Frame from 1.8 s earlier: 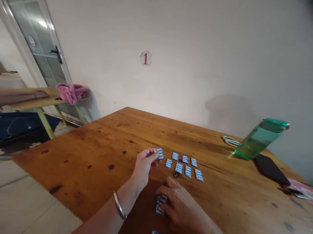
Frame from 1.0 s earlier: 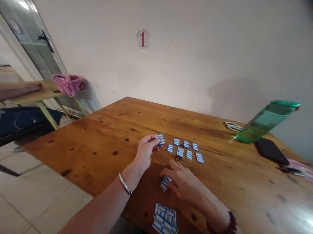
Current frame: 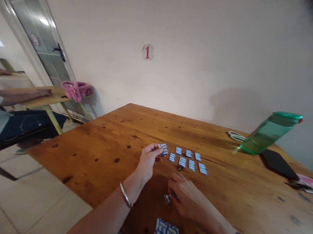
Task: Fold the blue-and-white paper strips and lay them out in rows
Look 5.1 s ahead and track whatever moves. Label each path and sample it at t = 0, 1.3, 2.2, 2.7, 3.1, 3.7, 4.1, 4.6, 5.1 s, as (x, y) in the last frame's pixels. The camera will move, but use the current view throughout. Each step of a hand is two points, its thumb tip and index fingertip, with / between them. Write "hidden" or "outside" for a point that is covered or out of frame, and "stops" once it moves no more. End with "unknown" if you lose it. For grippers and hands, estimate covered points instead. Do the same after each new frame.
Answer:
blue-and-white paper strip: (164, 150) (172, 159) (178, 167) (177, 164) (178, 169) (177, 161) (180, 166) (176, 163) (178, 164)
blue-and-white paper strip: (169, 198) (180, 163) (181, 160) (185, 163) (184, 161) (184, 159) (183, 160) hidden hidden
left hand: (165, 149)/(162, 150) (174, 159)/(170, 159) (183, 165)/(179, 167) (179, 162)/(173, 161) (182, 169)/(178, 169) (178, 162)/(176, 162) (183, 165)/(179, 166) (180, 161)/(177, 162) (182, 162)/(180, 163)
right hand: (175, 195)/(170, 197) (181, 162)/(183, 166) (181, 161)/(184, 165) (185, 159)/(185, 164) (183, 169)/(178, 169) (182, 161)/(181, 159) (187, 159)/(186, 159) (178, 162)/(179, 165) (181, 161)/(182, 164)

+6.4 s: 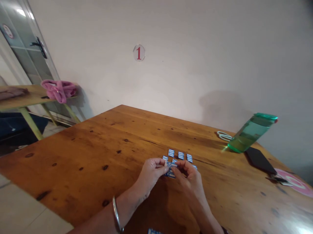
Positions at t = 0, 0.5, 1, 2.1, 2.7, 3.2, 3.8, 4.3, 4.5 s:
blue-and-white paper strip: (170, 170) (170, 170) (172, 169) (175, 172) (171, 174) (170, 169) (160, 177) (159, 180) (159, 181)
left hand: (173, 169)/(173, 169) (174, 169)/(172, 170) (175, 168)/(172, 170) (175, 167)/(173, 173) (173, 172)/(171, 174) (170, 169)/(172, 171) (146, 197)/(149, 173) (146, 200)/(149, 173) (146, 201)/(151, 174)
right hand: (172, 166)/(174, 166) (171, 166)/(173, 169) (175, 166)/(176, 168) (178, 167)/(176, 168) (171, 170)/(172, 176) (171, 168)/(171, 173) (164, 178)/(161, 182) (163, 181)/(159, 184) (163, 181)/(159, 184)

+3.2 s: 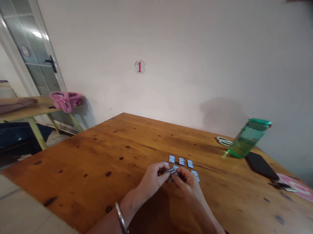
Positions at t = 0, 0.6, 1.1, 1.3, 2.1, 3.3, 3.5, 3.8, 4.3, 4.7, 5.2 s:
blue-and-white paper strip: (171, 174) (162, 184) (161, 186) (160, 187) (161, 185) (154, 199) (155, 200) (155, 202) (154, 200) (154, 201) (164, 189)
left hand: (171, 174)/(173, 176) (149, 203)/(151, 179) (148, 207)/(151, 180) (149, 208)/(153, 180) (150, 209)/(153, 181) (151, 195)/(150, 199) (152, 196)/(151, 200) (152, 197)/(152, 202) (151, 198)/(153, 202) (150, 198)/(152, 201) (150, 193)/(152, 190)
right hand: (171, 173)/(172, 178) (166, 184)/(163, 188) (165, 187)/(161, 190) (165, 188)/(161, 190) (166, 187)/(161, 190) (157, 189)/(159, 199) (156, 192)/(159, 199) (159, 197)/(157, 201) (159, 198)/(157, 202) (160, 197)/(157, 202) (166, 186)/(169, 189)

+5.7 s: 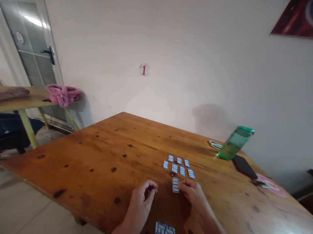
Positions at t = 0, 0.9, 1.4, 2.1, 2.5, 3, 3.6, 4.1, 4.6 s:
blue-and-white paper strip: (176, 185) (169, 177) stops
pile of blue-and-white paper strips: (165, 229) (165, 229) (165, 229) (165, 229) outside outside (162, 232) (162, 232) outside
left hand: (155, 188)/(157, 191) (155, 190)/(158, 194) (156, 191)/(158, 194) (155, 190)/(158, 193) (153, 189)/(156, 191) (146, 206)/(148, 207) (146, 208)/(151, 210) stops
right hand: (178, 183)/(180, 188) (173, 176)/(171, 180) (174, 176)/(171, 179) unknown

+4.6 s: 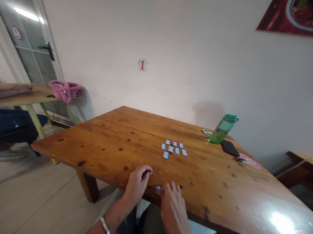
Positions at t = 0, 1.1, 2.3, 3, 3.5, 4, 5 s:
pile of blue-and-white paper strips: (159, 190) (165, 169) (167, 170) (167, 171) (165, 169) (165, 171) (168, 172)
left hand: (149, 172)/(153, 174) (166, 169)/(166, 170) (170, 175)/(174, 173) (173, 175)/(173, 171) (167, 171)/(166, 169) (168, 175)/(167, 172) (169, 170)/(168, 171)
right hand: (165, 195)/(162, 187) (167, 170)/(166, 168) (169, 171)/(168, 170) (171, 169)/(170, 171) (173, 171)/(172, 174) (169, 171)/(168, 175) (172, 171)/(171, 174)

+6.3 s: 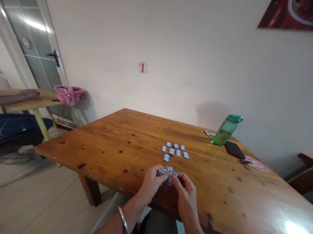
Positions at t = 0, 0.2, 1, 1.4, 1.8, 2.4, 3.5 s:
pile of blue-and-white paper strips: (169, 175) (169, 176) (169, 175) (169, 174) (170, 175) (175, 174) (169, 177)
left hand: (170, 175)/(168, 177) (172, 175)/(170, 177) (171, 176)/(169, 179) (171, 175)/(170, 177) (171, 174)/(171, 179) (165, 170)/(163, 169) (168, 173)/(172, 175)

